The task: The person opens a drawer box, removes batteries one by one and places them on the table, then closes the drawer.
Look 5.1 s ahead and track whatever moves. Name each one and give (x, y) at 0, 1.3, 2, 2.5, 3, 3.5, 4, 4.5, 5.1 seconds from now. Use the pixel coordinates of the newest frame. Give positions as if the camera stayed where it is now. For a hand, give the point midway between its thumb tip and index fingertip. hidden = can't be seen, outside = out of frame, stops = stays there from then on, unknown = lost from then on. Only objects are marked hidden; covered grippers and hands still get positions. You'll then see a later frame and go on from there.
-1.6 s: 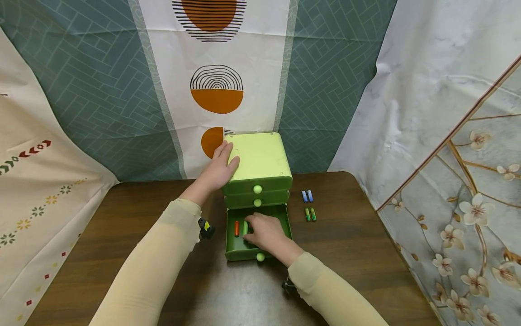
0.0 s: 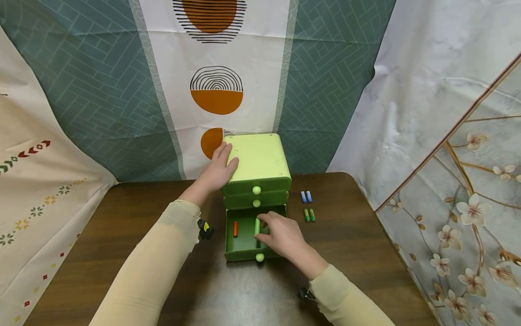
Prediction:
light green battery: (257, 226) (271, 227) (277, 228) (281, 228) (289, 228) (302, 227) (309, 230) stops
right hand: (253, 229) (268, 230) (274, 232) (278, 231) (286, 230) (298, 229) (306, 232) stops

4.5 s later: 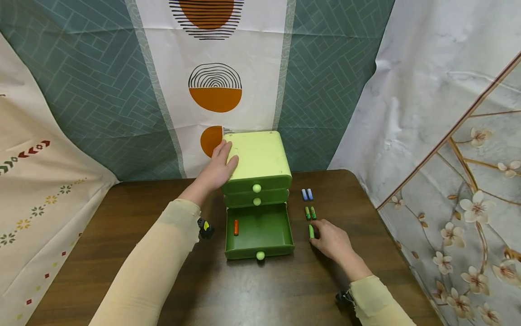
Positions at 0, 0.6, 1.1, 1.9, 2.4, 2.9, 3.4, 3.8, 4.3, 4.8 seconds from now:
right hand: (309, 232) (308, 232) (308, 233) (307, 232) (299, 221) (290, 223) (281, 224) (273, 222) (257, 224) (247, 227)

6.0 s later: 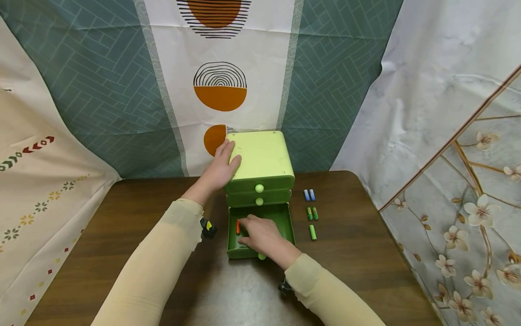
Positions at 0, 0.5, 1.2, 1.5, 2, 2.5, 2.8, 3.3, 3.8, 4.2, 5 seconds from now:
orange battery: (238, 226) (238, 228) (237, 228) (238, 229) (239, 229) (242, 227) (244, 225) (249, 225) (257, 223) (260, 223) (273, 222)
right hand: (236, 233) (235, 232) (235, 233) (236, 234) (238, 235) (241, 232) (241, 228) (245, 227) (252, 225) (255, 225) (269, 223)

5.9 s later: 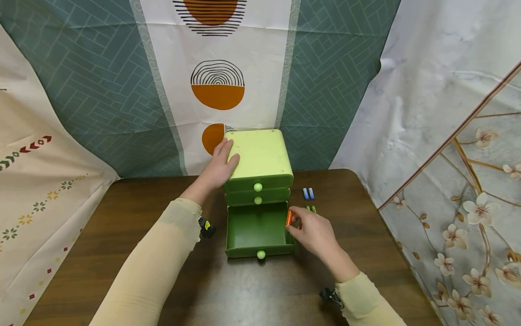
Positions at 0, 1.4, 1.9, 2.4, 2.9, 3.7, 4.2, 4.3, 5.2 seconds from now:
orange battery: (289, 218) (310, 224) (321, 224) (323, 231) stops
right hand: (285, 221) (308, 224) (319, 226) (321, 233) stops

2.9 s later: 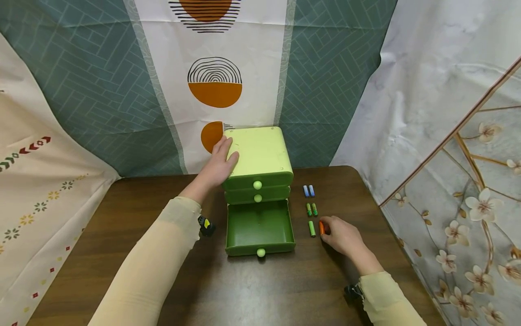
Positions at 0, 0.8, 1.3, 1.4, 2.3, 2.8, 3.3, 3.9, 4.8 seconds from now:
right hand: (319, 229) (317, 228) (318, 228) (317, 228) (318, 231) (319, 230) (318, 228) (307, 222) (270, 243)

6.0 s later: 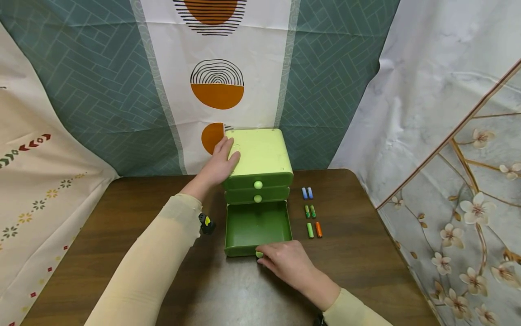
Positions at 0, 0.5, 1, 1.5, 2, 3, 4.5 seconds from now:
green drawer with round knob: (259, 229) (259, 229) (259, 227) (258, 221) (259, 216) (258, 210) (257, 207)
right hand: (256, 258) (255, 258) (257, 253) (257, 243) (257, 234) (256, 217) (254, 214)

